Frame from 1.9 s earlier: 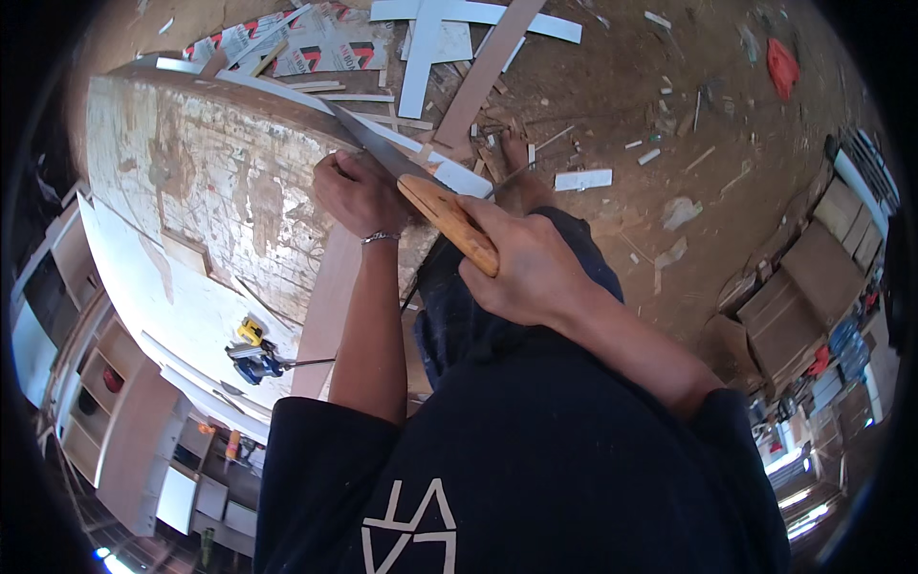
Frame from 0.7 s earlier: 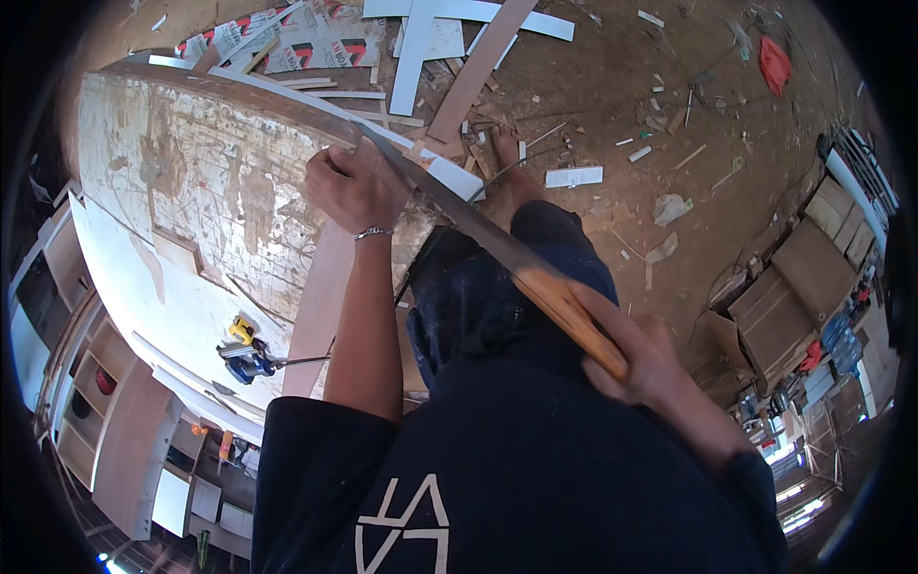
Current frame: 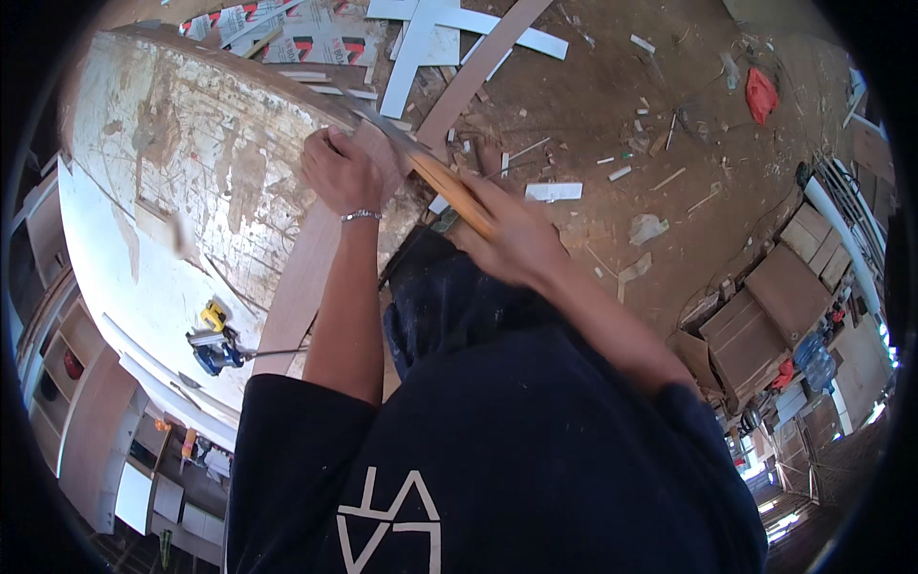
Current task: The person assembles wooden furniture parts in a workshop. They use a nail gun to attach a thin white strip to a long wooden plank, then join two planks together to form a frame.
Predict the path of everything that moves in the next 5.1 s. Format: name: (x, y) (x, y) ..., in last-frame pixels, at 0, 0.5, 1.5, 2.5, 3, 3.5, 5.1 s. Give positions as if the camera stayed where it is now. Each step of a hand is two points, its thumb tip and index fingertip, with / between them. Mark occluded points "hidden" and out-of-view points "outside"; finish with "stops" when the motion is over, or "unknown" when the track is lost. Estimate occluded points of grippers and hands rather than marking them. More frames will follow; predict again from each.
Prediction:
hand saw with wooden handle: (423, 162) (550, 113) (212, 137) (198, 131) stops
black air hose: (284, 352) (284, 352) (284, 352) (324, 318) (304, 395) (307, 391) (809, 177)
left hand: (338, 130)/(332, 137) (354, 123)/(342, 119) (410, 246)/(408, 254) (333, 364)/(336, 358) (250, 341)/(255, 333) (248, 352)/(251, 345) (805, 79)/(770, 62)
right hand: (481, 242)/(471, 192) (579, 189)/(591, 138) (304, 125)/(255, 126) (384, 287)/(380, 275) (353, 423)/(363, 404) (340, 423)/(344, 409) (791, 211)/(783, 208)

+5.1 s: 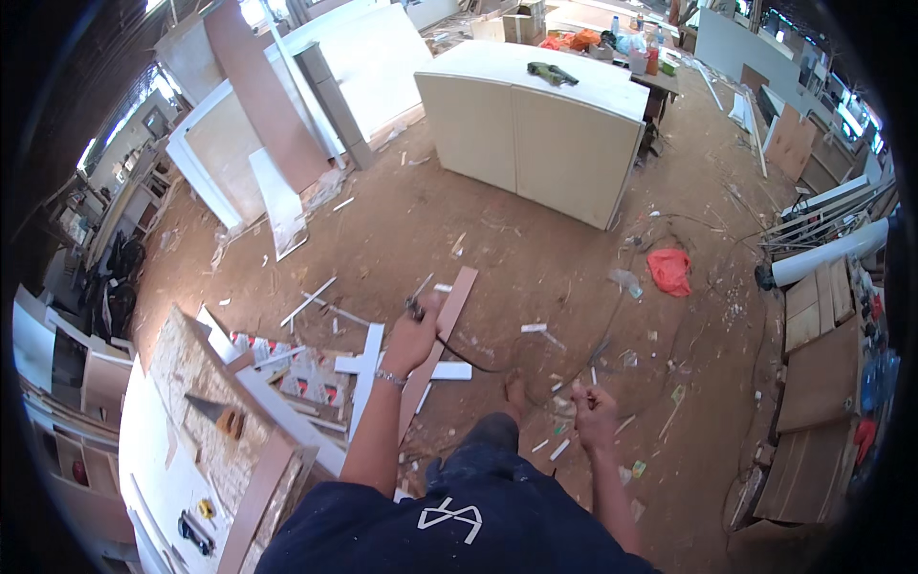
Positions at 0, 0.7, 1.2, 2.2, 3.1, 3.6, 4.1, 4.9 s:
black air hose: (480, 367) (499, 140) (549, 189) hidden hidden hidden (562, 160) (510, 133)
green nail gun: (551, 73) (551, 73) (551, 73) (551, 73) (551, 73) (551, 73) (552, 78) (466, 61)
left hand: (437, 302)/(440, 313) (506, 137)/(521, 146) (562, 195)/(554, 213) outside outside (520, 42)/(503, 46) (564, 155)/(560, 162) (513, 129)/(502, 135)
right hand: (575, 393)/(575, 397) (530, 160)/(530, 154) (563, 85)/(560, 89) outside outside (536, 31)/(538, 32) (547, 83)/(556, 80) (459, 61)/(458, 66)

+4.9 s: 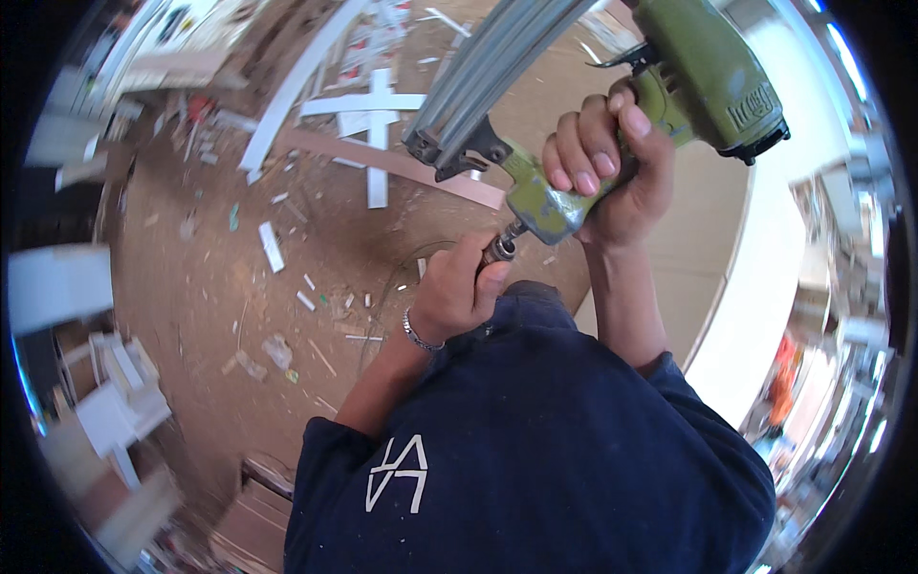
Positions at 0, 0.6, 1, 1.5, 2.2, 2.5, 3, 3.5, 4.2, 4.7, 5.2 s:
long reddish-brown plank: hidden (203, 62) (203, 62) (203, 62) (203, 62) (203, 62) (203, 62) (199, 66) (178, 44) (185, 70) (133, 76)
black air hose: (499, 250) (237, 167) (199, 104) (164, 122) (131, 141) (154, 144) (186, 112) (191, 81) (191, 81) (191, 81) hidden
green nail gun: (602, 108) (149, 89) (202, 28) (169, 58) (130, 85) (159, 76) (205, 25) (201, 35) (201, 35) (201, 35) (231, 33)
left hand: (504, 258)/(496, 232) (248, 171)/(251, 162) (199, 106)/(236, 90) (170, 114)/(183, 95) (165, 109)/(174, 104) (191, 148)/(199, 146) (162, 151)/(167, 154) (145, 166)/(149, 166) (137, 87)/(148, 87) (151, 66)/(159, 73) (105, 74)/(110, 82)
right hand: (638, 102)/(611, 96) (214, 53)/(212, 59) (243, 25)/(233, 33) (197, 52)/(192, 59) (141, 98)/(151, 96) (169, 91)/(179, 83) (221, 35)/(221, 23) (181, 86)/(195, 57) (155, 76)/(169, 63) (166, 62)/(174, 55) (225, 51)/(239, 34)

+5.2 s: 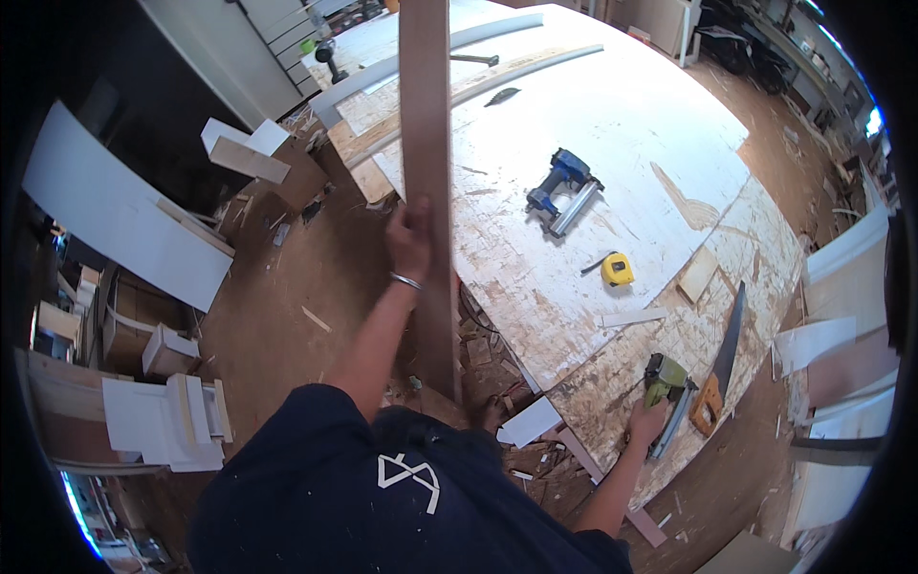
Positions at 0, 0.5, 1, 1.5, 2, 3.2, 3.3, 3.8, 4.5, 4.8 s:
long reddish-brown plank: (429, 187) (291, 168) (255, 194) (344, 127) (375, 128) (424, 91) (421, 95) (406, 110) stops
green nail gun: (667, 399) (545, 291) (486, 217) (471, 218) stops
left hand: (421, 201)/(418, 222) (251, 228)/(253, 251) (202, 246)/(207, 264) (253, 162)/(255, 173) (294, 117)/(294, 120) (364, 83)/(368, 86) (357, 87)/(366, 89) (347, 96)/(360, 98) stops
right hand: (640, 403)/(665, 395) (531, 324)/(554, 304) (478, 232)/(497, 221) (351, 110)/(354, 115) (365, 62)/(373, 66) (322, 110)/(333, 119) (321, 111)/(335, 120) (314, 120)/(327, 130) (321, 133)/(329, 140) (306, 149)/(311, 153)

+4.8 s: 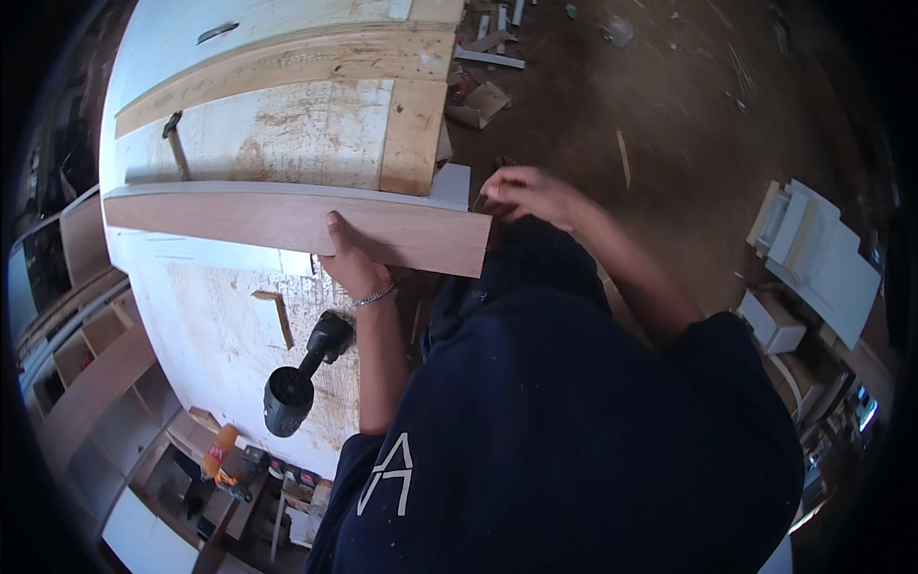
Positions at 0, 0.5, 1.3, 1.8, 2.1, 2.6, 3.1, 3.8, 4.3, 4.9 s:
long reddish-brown plank: (298, 225) (287, 234) (264, 218) (283, 207) (350, 132) outside hidden hidden hidden hidden
white L-shaped frame piece: (301, 188) (298, 193) (130, 200) (231, 175) (279, 115) outside hidden hidden hidden hidden
left hand: (332, 214)/(325, 214) (320, 229)/(316, 223) (323, 219)/(333, 205) (234, 229)/(249, 175) (260, 172)/(281, 122) outside unknown
right hand: (488, 185)/(482, 195) (470, 234)/(474, 217) (460, 217)/(458, 205) (504, 209)/(503, 188) (603, 120)/(592, 105) outside unknown

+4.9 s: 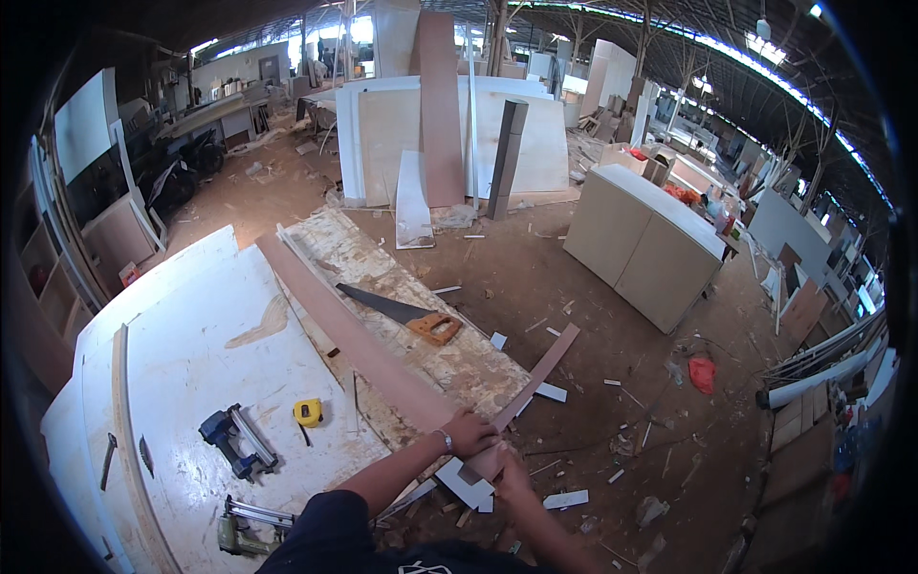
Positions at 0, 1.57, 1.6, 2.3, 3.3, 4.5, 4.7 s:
long reddish-brown plank: (380, 366) (365, 351) (364, 350) (374, 369) (372, 364) (359, 348) (358, 354)
green nail gun: (254, 527) (254, 527) (254, 527) (553, 503) (477, 369) stops
white L-shaped frame piece: (323, 276) (313, 273) (311, 272) (329, 286) (323, 274) (307, 248) (311, 259)
left hand: (492, 443)/(492, 437) (488, 435)/(491, 432) (489, 435)/(493, 432) (480, 444)/(483, 436) (484, 445)/(487, 439) (361, 350)/(360, 350) (361, 355)/(357, 357)
right hand: (502, 448)/(495, 447) (359, 510)/(355, 497) (357, 513)/(353, 500) (571, 523)/(570, 509) (510, 453)/(516, 449) (499, 450)/(504, 450) (499, 452)/(503, 454)

